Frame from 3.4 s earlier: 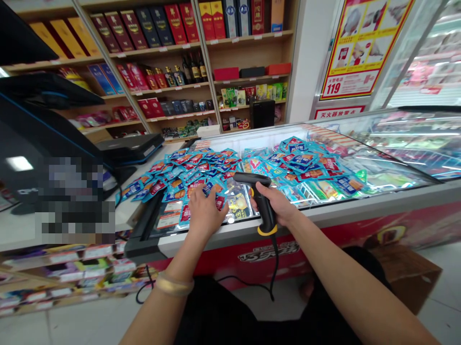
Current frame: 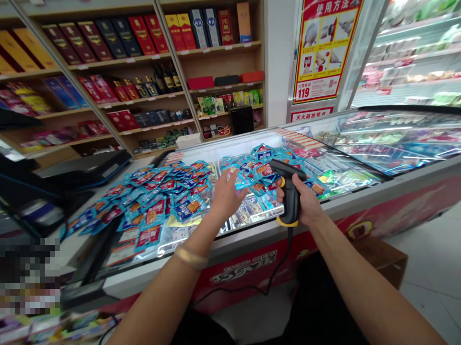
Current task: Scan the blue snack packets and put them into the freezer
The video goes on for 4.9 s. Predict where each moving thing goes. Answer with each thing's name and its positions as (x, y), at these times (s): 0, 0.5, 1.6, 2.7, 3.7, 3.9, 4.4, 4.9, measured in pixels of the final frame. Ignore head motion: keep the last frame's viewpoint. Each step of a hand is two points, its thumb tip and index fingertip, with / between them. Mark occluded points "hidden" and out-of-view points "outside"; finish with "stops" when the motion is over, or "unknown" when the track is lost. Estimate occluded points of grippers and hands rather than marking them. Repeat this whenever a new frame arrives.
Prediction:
black and yellow barcode scanner: (290, 189) (232, 214) (229, 221) (299, 180) (248, 198) (224, 215) (223, 223) (224, 221)
blue snack packet: hidden hidden hidden hidden hidden hidden (146, 221) (180, 209)
left hand: (245, 188)/(239, 170) (199, 215)/(196, 202) (198, 212)/(197, 205) (281, 194)/(274, 171) (180, 210)/(164, 195) (171, 217)/(153, 207) (146, 214)/(148, 201) (179, 209)/(182, 206)
right hand: (291, 172)/(281, 185) (225, 196)/(223, 210) (218, 212)/(220, 221) (298, 163)/(289, 175) (245, 181)/(240, 194) (217, 199)/(216, 211) (210, 210)/(214, 220) (212, 208)/(214, 220)

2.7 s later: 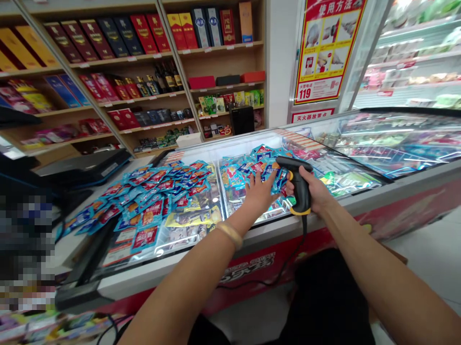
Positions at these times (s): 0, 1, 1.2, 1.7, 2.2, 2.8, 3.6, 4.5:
black and yellow barcode scanner: (299, 182) (247, 200) (222, 217) (221, 225) (221, 223) (218, 228) (231, 219) (290, 189)
blue snack packet: hidden hidden hidden (143, 222) (177, 210) (171, 209) (180, 200) hidden
left hand: (280, 196)/(274, 172) (178, 210)/(162, 195) (169, 218)/(151, 207) (143, 215)/(146, 202) (177, 210)/(180, 207) (175, 214)/(167, 210) (187, 207)/(187, 200) (247, 182)/(249, 169)
right hand: (298, 165)/(288, 177) (243, 183)/(239, 196) (215, 201)/(214, 213) (207, 212)/(212, 222) (209, 210)/(212, 221) (202, 221)/(209, 228) (221, 204)/(221, 215) (288, 171)/(281, 185)

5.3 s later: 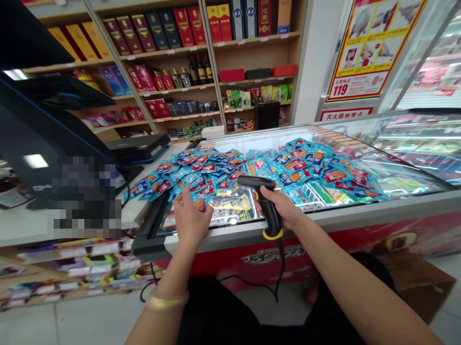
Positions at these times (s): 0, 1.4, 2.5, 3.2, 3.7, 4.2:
black and yellow barcode scanner: (267, 202) (265, 206) (337, 180) (328, 180) (262, 193) (265, 194)
blue snack packet with red label: (197, 205) (227, 189) hidden hidden hidden hidden
left hand: (208, 204)/(189, 185) (233, 192)/(233, 186) (287, 164)/(298, 153) (269, 167)/(265, 152) (202, 180)/(189, 170) (206, 183)/(202, 178)
right hand: (260, 186)/(256, 199) (255, 195)/(253, 205) (340, 163)/(324, 175) (329, 163)/(316, 176) (260, 174)/(254, 189) (261, 177)/(254, 190)

